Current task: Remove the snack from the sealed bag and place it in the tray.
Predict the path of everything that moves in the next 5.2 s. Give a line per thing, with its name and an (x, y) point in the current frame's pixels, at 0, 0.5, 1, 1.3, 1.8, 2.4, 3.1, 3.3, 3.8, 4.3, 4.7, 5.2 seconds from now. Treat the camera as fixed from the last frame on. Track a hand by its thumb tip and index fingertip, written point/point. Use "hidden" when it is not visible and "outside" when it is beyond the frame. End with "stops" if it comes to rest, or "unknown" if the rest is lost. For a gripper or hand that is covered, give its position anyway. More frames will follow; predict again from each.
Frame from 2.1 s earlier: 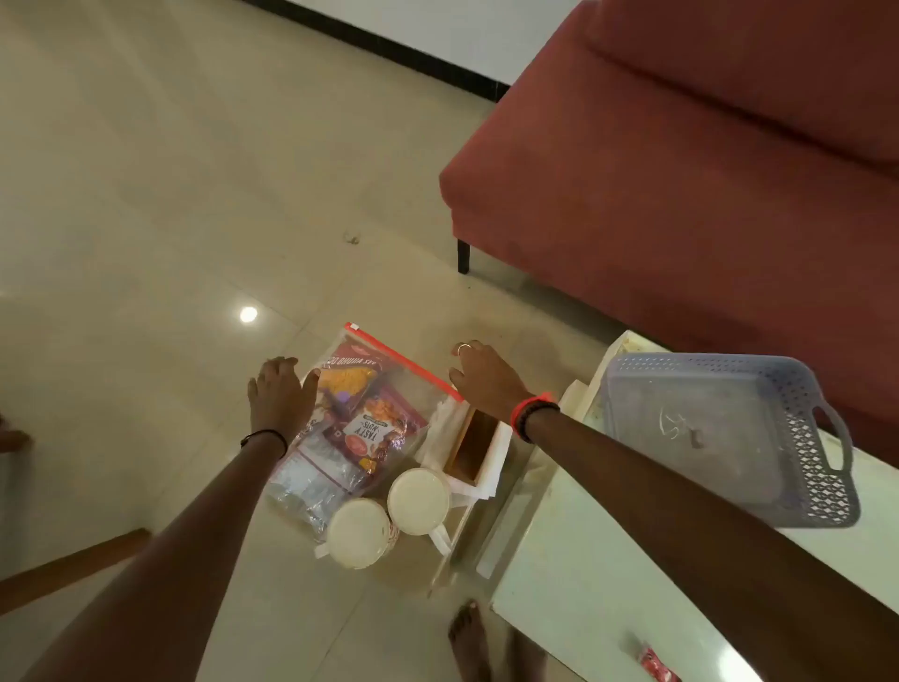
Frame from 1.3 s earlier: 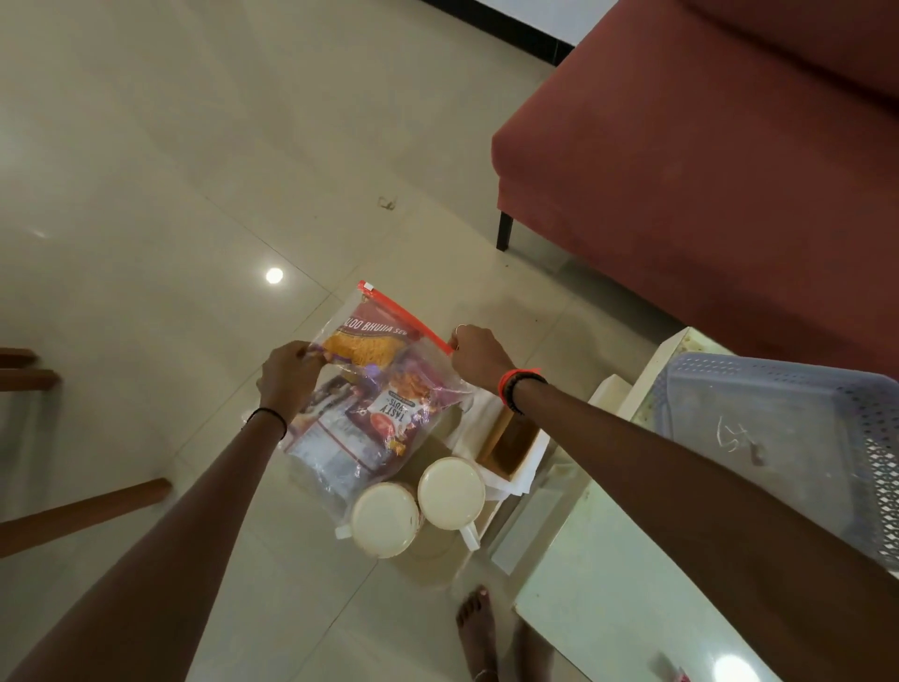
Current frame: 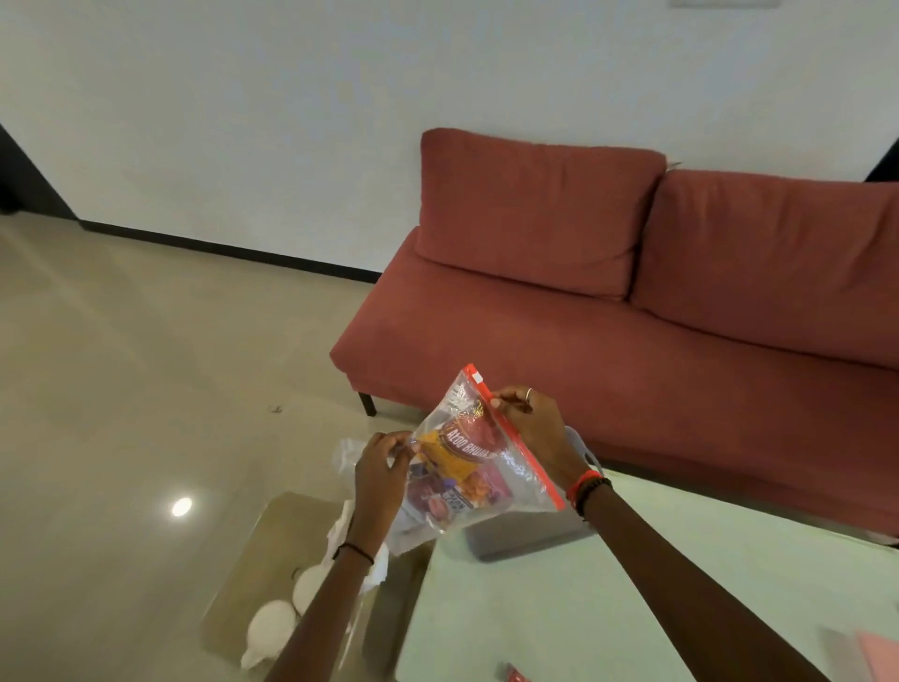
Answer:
clear zip bag with red seal: (464, 467) (565, 504) (602, 542) (614, 560) (580, 520) (581, 499) (599, 542) (596, 550) (561, 528) (526, 538) (531, 535) (522, 507)
magenta Tasty Nuts packet: (449, 501) (546, 532) (653, 566) (651, 578) (618, 537) (604, 519) (577, 537) (570, 541) (557, 550) (516, 537) (517, 515) (518, 490)
yellow and maroon Aloo Bhujia packet: (461, 447) (566, 506) (601, 579) (598, 586) (561, 547) (546, 524) (567, 554) (554, 544) (530, 527) hidden hidden hidden
dark Salted Peanuts packet: hidden hidden hidden hidden hidden hidden hidden hidden (562, 513) (520, 509) hidden hidden
left hand: (413, 448)/(412, 443) (531, 446)/(524, 421) (583, 454)/(575, 454) (595, 470)/(586, 473) (532, 424)/(525, 426) (548, 411)/(544, 409) (532, 415)/(524, 406) (569, 455)/(545, 471) (512, 500)/(504, 507) (499, 500)/(496, 507) (504, 500)/(501, 506) (496, 463)/(493, 472)
right hand: (499, 405)/(493, 405) (582, 460)/(567, 460) (625, 478)/(616, 472) (606, 479)/(602, 465) (635, 491)/(639, 490) (644, 497)/(633, 479) (615, 496)/(613, 504) (604, 495)/(602, 500) (610, 511)/(619, 512) (535, 517)/(535, 526) (511, 539)/(518, 530) (530, 463)/(535, 462)

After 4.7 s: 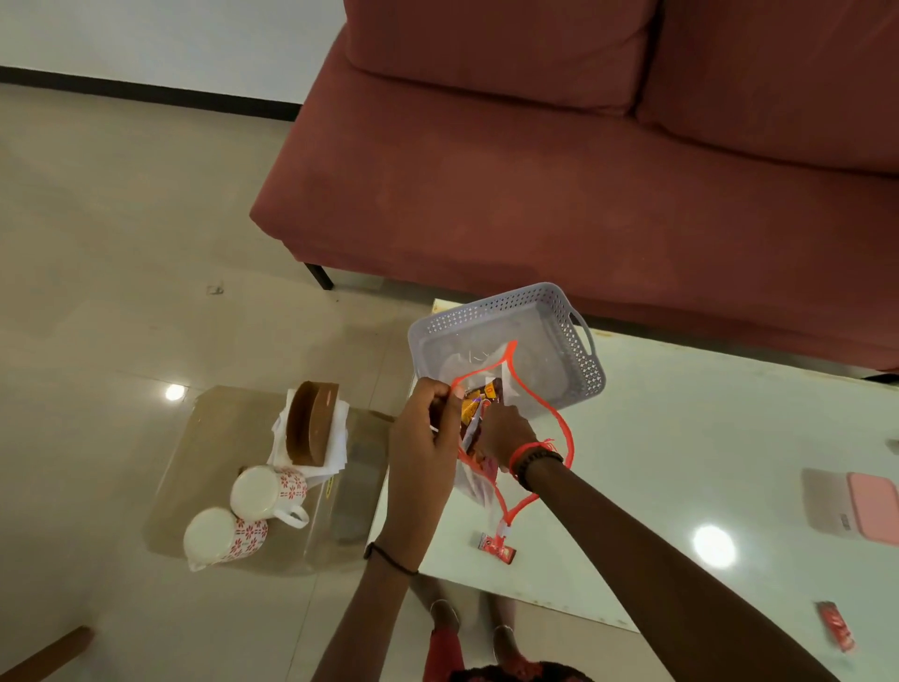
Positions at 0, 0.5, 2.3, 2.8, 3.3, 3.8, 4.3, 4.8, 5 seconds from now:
clear zip bag with red seal: (499, 436) (485, 400) (486, 339) (534, 399) (520, 404) (468, 392) (454, 339) (451, 327) (445, 321)
magenta Tasty Nuts packet: (481, 406) (482, 373) hidden (585, 361) stops
yellow and maroon Aloo Bhujia packet: hidden hidden hidden hidden hidden (501, 359) (589, 291) (558, 307) (557, 306)
silver snack packet with red edges: hidden hidden (476, 343) (515, 416) (491, 395) (466, 374) (446, 356) (439, 345) (436, 334)
dark Salted Peanuts packet: hidden hidden (487, 320) hidden hidden hidden (448, 332) (440, 320) (439, 309)
left hand: (460, 392)/(456, 400) (448, 342)/(444, 354) (446, 313)/(444, 323) (489, 367)/(486, 385) (478, 375)/(477, 387) (429, 336)/(431, 351) (416, 310)/(412, 317) (414, 303)/(412, 313) (406, 300)/(406, 311)
right hand: (478, 427)/(487, 414) (497, 338)/(505, 335) (523, 313)/(512, 317) unknown

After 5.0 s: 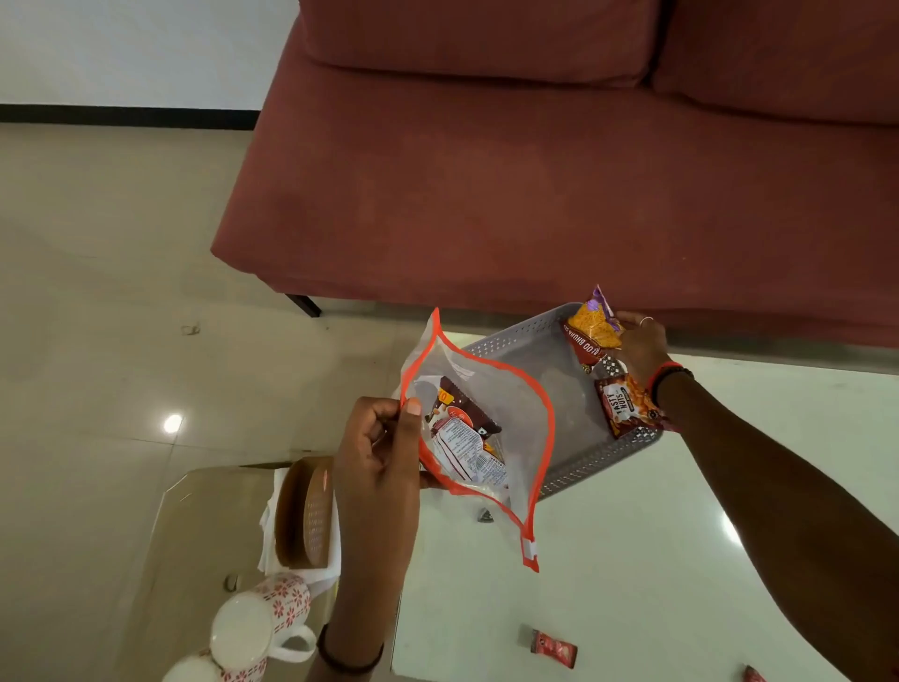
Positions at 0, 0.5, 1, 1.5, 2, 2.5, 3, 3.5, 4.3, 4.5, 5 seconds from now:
clear zip bag with red seal: (478, 429) (470, 418) (488, 444) (530, 503) (652, 670) (613, 628) (513, 577) (506, 552) (525, 484) (523, 481) (550, 506)
silver snack packet with red edges: (466, 453) (461, 439) (476, 468) (502, 519) (549, 592) (586, 649) (784, 601) (654, 422) (617, 412) (616, 416) (622, 419)
dark Salted Peanuts packet: (466, 411) (460, 386) (494, 435) (559, 538) outside outside outside outside (566, 532) (560, 527) (598, 583)
left hand: (416, 408)/(417, 415) (411, 400)/(412, 410) (423, 426)/(425, 435) (474, 480)/(474, 496) (551, 581)/(563, 612) (528, 587)/(525, 597) (428, 531)/(432, 553) (436, 511)/(433, 518) (460, 452)/(461, 463) (462, 449)/(460, 458) (494, 471)/(486, 478)
right hand: (613, 338)/(610, 324) (637, 342)/(631, 343) (635, 328)/(636, 327) (507, 496)/(502, 522) unknown

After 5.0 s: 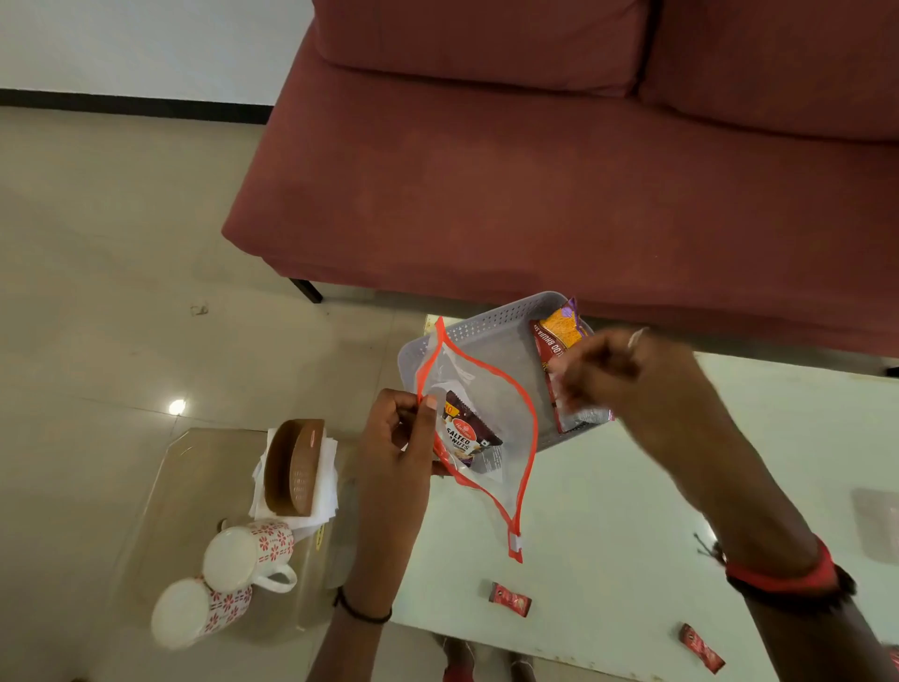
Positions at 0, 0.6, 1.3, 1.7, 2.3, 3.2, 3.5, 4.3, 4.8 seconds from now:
clear zip bag with red seal: (478, 429) (547, 455) (486, 433) (458, 417) (432, 396) (433, 382) (476, 389) (518, 413) (585, 445)
dark Salted Peanuts packet: (466, 432) (474, 435) (484, 438) (568, 283) (551, 345) (534, 339) stops
left hand: (434, 398)/(429, 406) (509, 443)/(499, 450) (447, 423)/(450, 439) (387, 395)/(389, 408) (356, 360)/(360, 375) (370, 343)/(374, 352) (422, 338)/(426, 351) (419, 456)/(424, 453) (526, 500)/(489, 428)
right hand: (552, 363)/(557, 379) (502, 426)/(502, 419) (513, 425)/(520, 423) (636, 273)/(631, 258) (564, 326)/(568, 326) (554, 325)/(553, 314) (473, 458)/(500, 355) (615, 396)/(589, 379) (659, 455)/(667, 418)

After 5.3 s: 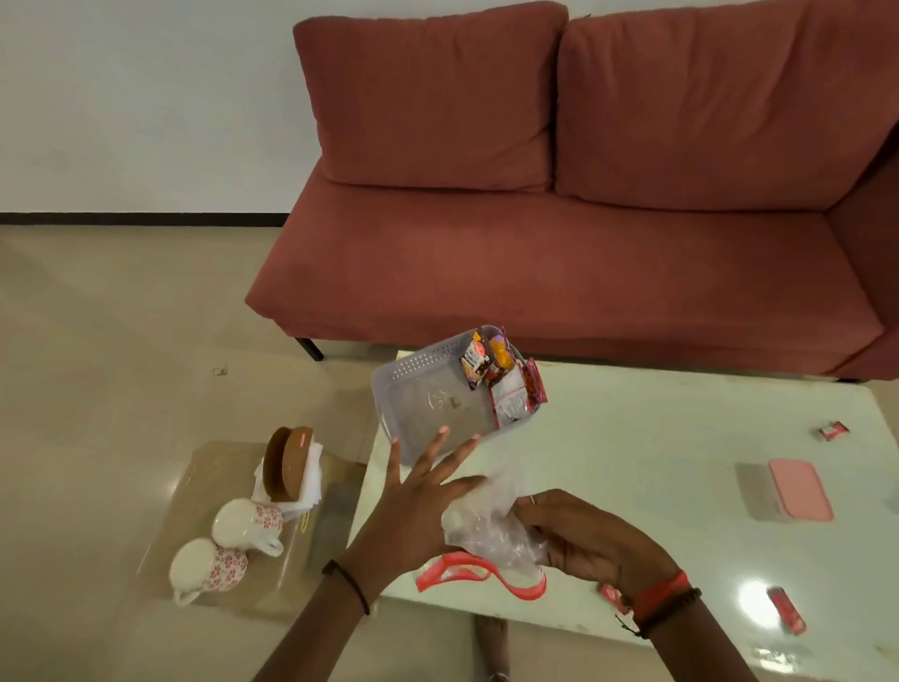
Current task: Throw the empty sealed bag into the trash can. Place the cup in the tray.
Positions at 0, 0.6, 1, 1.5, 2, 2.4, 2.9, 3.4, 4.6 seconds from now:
clear zip bag with red seal: (489, 532) (633, 655) outside outside outside outside outside outside hidden
left hand: (465, 558)/(480, 494) (689, 674)/(610, 590) outside outside outside outside outside (654, 573)/(651, 561) (207, 605)/(202, 580)
right hand: (514, 521)/(496, 530) outside/(702, 648) outside outside outside outside outside (821, 599)/(814, 560) (297, 532)/(302, 502)

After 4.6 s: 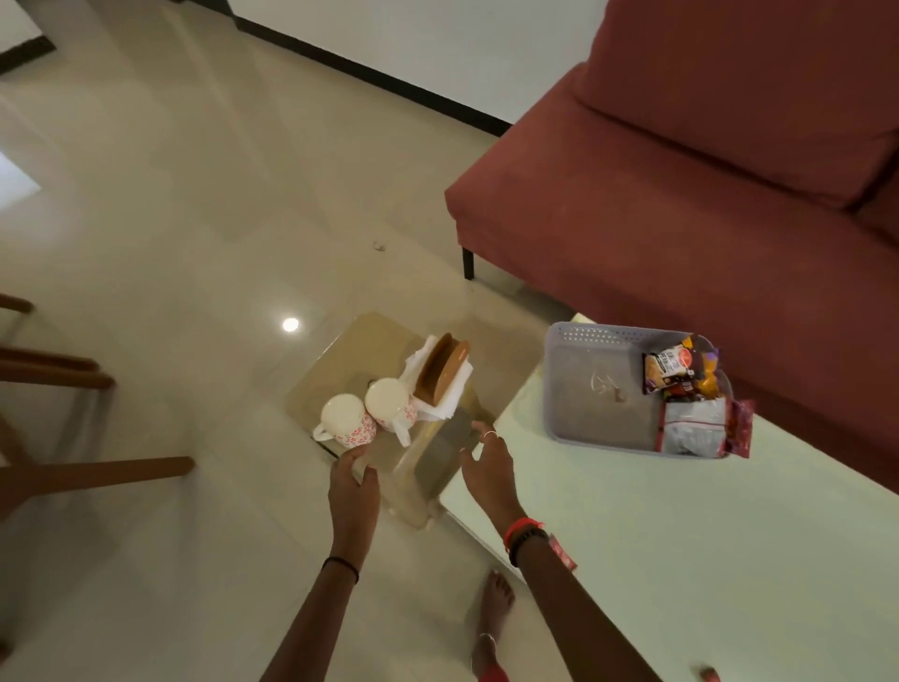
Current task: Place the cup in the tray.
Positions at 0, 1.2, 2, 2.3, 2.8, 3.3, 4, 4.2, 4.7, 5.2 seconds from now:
white mug with red flowers: (347, 420) (356, 419) (449, 412) (529, 384) (598, 366) (627, 358) (640, 361) stops
white mug with red flowers: (392, 404) (381, 403) (546, 408) (635, 403) (648, 412) (644, 410) (645, 405) (645, 404) (644, 391) (638, 392)
left hand: (366, 469)/(366, 444) (365, 431)/(349, 395) (466, 425)/(453, 375) (539, 401)/(533, 354) (606, 384)/(602, 338) (632, 374)/(634, 335) (626, 378)/(644, 339) (625, 378)/(644, 335) (544, 323)/(554, 307) (435, 354)/(428, 345)
right hand: (460, 451)/(469, 424) (389, 413)/(384, 375) (527, 414)/(582, 397) (612, 404)/(669, 401) (629, 410)/(682, 411) (623, 414)/(668, 410) (627, 419)/(661, 404) (626, 418)/(661, 404) (640, 387)/(673, 374) (462, 354)/(474, 358)

